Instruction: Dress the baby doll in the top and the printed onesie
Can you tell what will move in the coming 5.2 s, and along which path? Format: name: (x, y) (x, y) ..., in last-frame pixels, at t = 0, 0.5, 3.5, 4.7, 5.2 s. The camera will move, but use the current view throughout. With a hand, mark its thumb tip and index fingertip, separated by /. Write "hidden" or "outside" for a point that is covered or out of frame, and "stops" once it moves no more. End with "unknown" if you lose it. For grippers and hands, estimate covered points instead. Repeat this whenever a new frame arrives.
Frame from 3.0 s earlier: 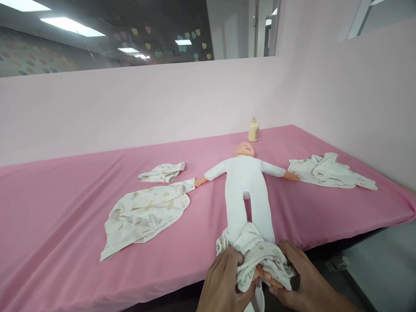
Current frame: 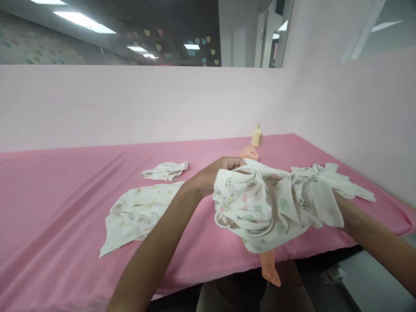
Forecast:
white baby garment with green print: (270, 204) (267, 183) (265, 174) (302, 158) (302, 164)
left hand: (251, 178)/(242, 178) (251, 172)/(246, 171) (270, 153)/(257, 162) (259, 156)/(260, 158) (212, 161)/(210, 160)

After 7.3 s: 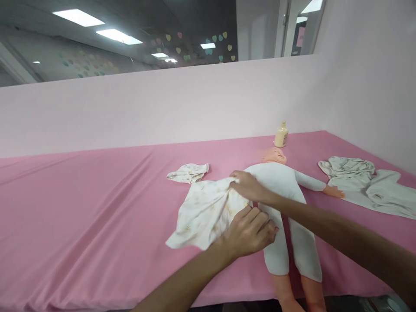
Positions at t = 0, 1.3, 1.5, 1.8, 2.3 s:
white baby top with yellow print: (208, 211) (241, 191) (238, 192) (233, 192) (253, 213)
left hand: (274, 226)/(270, 228) (238, 191)/(241, 183) unknown
right hand: (231, 183)/(231, 184) (255, 176)/(245, 167) (252, 186)/(249, 178) (271, 173)/(264, 169) (264, 165)/(269, 173)

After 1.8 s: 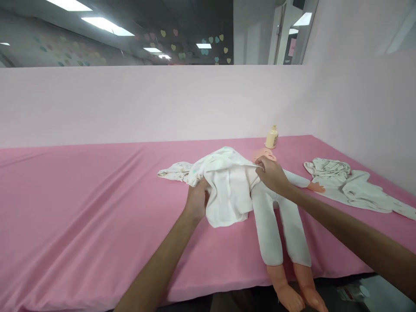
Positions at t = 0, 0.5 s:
white baby top with yellow print: (226, 182) (243, 196)
left hand: (216, 176)/(217, 169) (214, 173)/(205, 160)
right hand: (261, 171)/(255, 167) (254, 161)/(258, 170)

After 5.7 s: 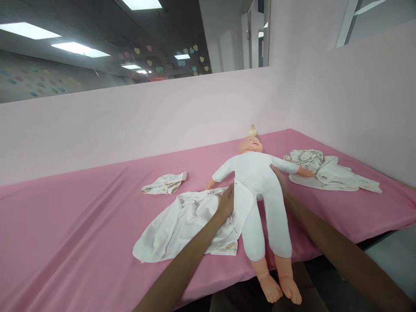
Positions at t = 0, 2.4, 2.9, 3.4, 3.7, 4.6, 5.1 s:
white baby top with yellow print: (195, 223) (218, 203) (221, 202) (208, 204) (208, 204) (208, 204) (206, 207)
baby doll with white cloth body: (256, 178) (261, 175) (256, 180) (251, 184) (251, 187) (255, 189) (254, 189)
left hand: (239, 187)/(242, 187) (205, 181)/(205, 180) (213, 191)/(213, 198) (232, 176)/(239, 177) (236, 181)/(236, 180) (241, 185)/(237, 196) (234, 190)/(236, 190)

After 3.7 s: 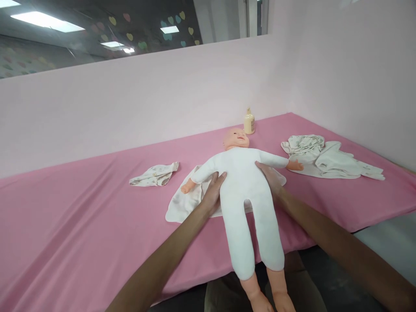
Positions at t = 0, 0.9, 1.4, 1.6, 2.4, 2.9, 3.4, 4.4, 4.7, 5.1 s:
white baby top with yellow print: (198, 196) (198, 196) (196, 200) (218, 198) (212, 200) (214, 201) (210, 201) (212, 202) (206, 189) (208, 186)
baby doll with white cloth body: (243, 179) (249, 180) (247, 180) (251, 177) stops
left hand: (226, 172)/(228, 171) (233, 177)/(229, 188) (226, 182)/(228, 181) (216, 186)/(217, 178) (195, 184)/(193, 179) (192, 186)/(186, 176) (185, 175)/(184, 175) (211, 182)/(211, 177) (219, 195)/(210, 192) (228, 200)/(218, 198)

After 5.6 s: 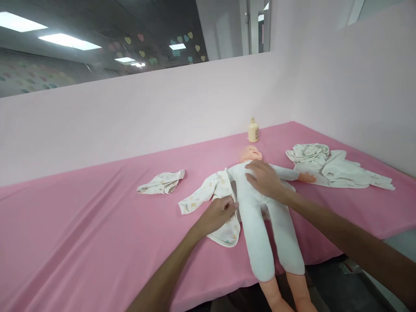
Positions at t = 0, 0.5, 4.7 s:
left hand: (238, 203)/(228, 213) (285, 180)/(282, 182) (287, 165)/(282, 157)
right hand: (249, 172)/(246, 169) (283, 169)/(286, 174) unknown

